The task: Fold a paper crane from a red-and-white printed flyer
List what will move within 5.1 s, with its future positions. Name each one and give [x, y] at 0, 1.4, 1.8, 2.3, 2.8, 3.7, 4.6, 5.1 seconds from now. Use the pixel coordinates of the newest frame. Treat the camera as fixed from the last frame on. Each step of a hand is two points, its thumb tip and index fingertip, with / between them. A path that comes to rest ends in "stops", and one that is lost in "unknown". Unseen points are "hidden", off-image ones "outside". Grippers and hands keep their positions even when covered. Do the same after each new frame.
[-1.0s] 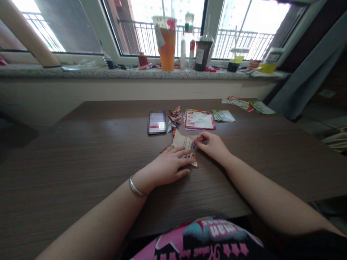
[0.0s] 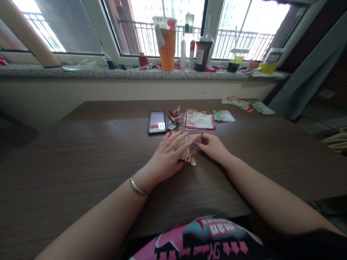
left hand: [183, 160]/[193, 141] [183, 150]/[186, 134] [182, 147]/[184, 140] [183, 147]/[185, 146] [186, 149]/[188, 145] [183, 146]/[186, 143] [185, 147]/[186, 145] [182, 146]/[184, 147]

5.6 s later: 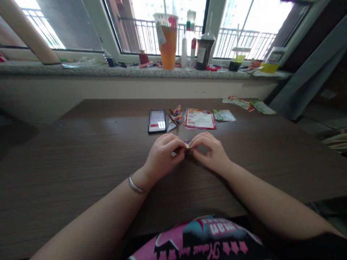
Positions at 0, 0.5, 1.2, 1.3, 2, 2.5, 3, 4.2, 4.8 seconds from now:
left hand: [182, 149]/[185, 150] [183, 149]/[186, 150] [183, 150]/[185, 152] [183, 150]/[184, 152] [182, 149]/[181, 154] [182, 150]/[181, 154] [186, 150]/[182, 153] [178, 143]/[178, 143] [176, 142]/[177, 142]
right hand: [194, 149]/[192, 151] [192, 149]/[190, 150] [192, 151]/[189, 151] [192, 151]/[190, 151] [194, 148]/[192, 149] [195, 147]/[193, 147] [193, 148]/[191, 149] [197, 141]/[194, 142] [192, 149]/[190, 149]

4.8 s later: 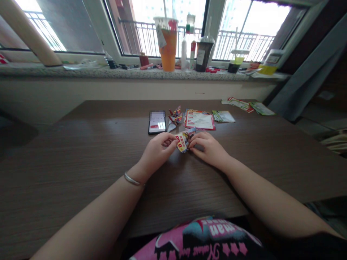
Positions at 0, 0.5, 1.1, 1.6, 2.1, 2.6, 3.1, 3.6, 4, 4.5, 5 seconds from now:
partly folded red-and-white printed flyer: [183, 140] [185, 143] [186, 139] [183, 142] [182, 143] [182, 145] [182, 146] [183, 146] stops
left hand: [176, 142]/[177, 142] [177, 145]/[182, 135] [179, 146]/[185, 141] [179, 149]/[183, 149] [182, 158]/[186, 157] [183, 164]/[191, 160] [185, 166]/[195, 161] [187, 169]/[197, 161] [187, 168]/[197, 160] [188, 167]/[197, 159] [188, 166]/[195, 157]
right hand: [192, 149]/[190, 149] [197, 143]/[192, 136] [194, 148]/[192, 149] [195, 152]/[193, 155] [198, 148]/[195, 151] [195, 149]/[193, 149] [195, 144]/[194, 140] [194, 141]/[196, 136] [195, 140]/[198, 137] [193, 142]/[198, 140] [195, 142]/[200, 143]

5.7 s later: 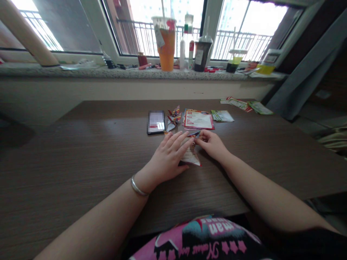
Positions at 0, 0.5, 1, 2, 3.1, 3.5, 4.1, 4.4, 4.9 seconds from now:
partly folded red-and-white printed flyer: [189, 149] [189, 150] [188, 148] [184, 143] [185, 144] [186, 143] stops
left hand: [187, 164]/[194, 141] [189, 167]/[191, 135] [187, 159]/[190, 132] [184, 146]/[185, 141] [186, 145]/[184, 143] [185, 145]/[186, 144] [183, 146]/[185, 146] [186, 148]/[186, 148] [187, 149]/[187, 149]
right hand: [193, 140]/[199, 142] [192, 145]/[194, 144] [192, 144]/[194, 144] [191, 146]/[190, 142] [194, 145]/[194, 145] [194, 145]/[192, 145] [193, 145]/[193, 146] [192, 147]/[192, 148] [192, 148]/[191, 149]

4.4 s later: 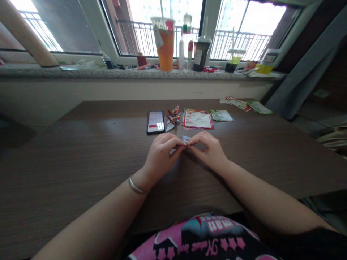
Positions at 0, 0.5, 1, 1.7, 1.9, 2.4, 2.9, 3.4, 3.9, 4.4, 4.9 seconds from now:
partly folded red-and-white printed flyer: [185, 143] [186, 142] [185, 142] [184, 141] [184, 141] [184, 140] [186, 134] [185, 131] [185, 133] [188, 138] [190, 145]
left hand: [184, 147]/[184, 147] [185, 148]/[185, 148] [184, 148]/[185, 149] [183, 147]/[181, 150] [182, 148]/[181, 150] [182, 147]/[183, 148] [180, 144]/[171, 121] [182, 144]/[169, 124] [181, 145]/[175, 129] [175, 140]/[180, 132] [177, 146]/[179, 139]
right hand: [190, 146]/[189, 147] [190, 147]/[189, 148] [190, 148]/[189, 149] [194, 146]/[192, 147] [194, 145]/[192, 146] [193, 145]/[191, 144] [196, 139]/[197, 140] [193, 137]/[193, 134] [193, 136]/[194, 133] [194, 135]/[192, 133] [191, 142]/[189, 140]

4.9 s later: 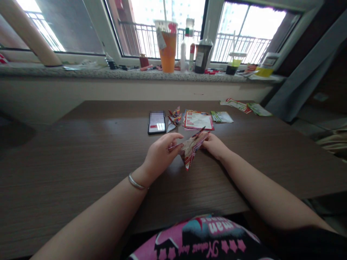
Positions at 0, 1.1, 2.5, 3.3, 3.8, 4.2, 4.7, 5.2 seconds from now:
partly folded red-and-white printed flyer: [192, 145] [190, 143] [186, 137] stops
left hand: [179, 145]/[182, 139] [176, 139]/[183, 137] [180, 142]/[180, 140] [187, 149]/[186, 143] [188, 150]/[187, 143] [186, 153]/[188, 144] [185, 153]/[187, 142] [185, 149]/[184, 145]
right hand: [193, 142]/[191, 140] [194, 139]/[193, 139] [192, 141]/[191, 141] [187, 147]/[190, 145] [185, 149]/[187, 144] [185, 152]/[185, 144] [185, 151]/[185, 144] [185, 149]/[187, 143]

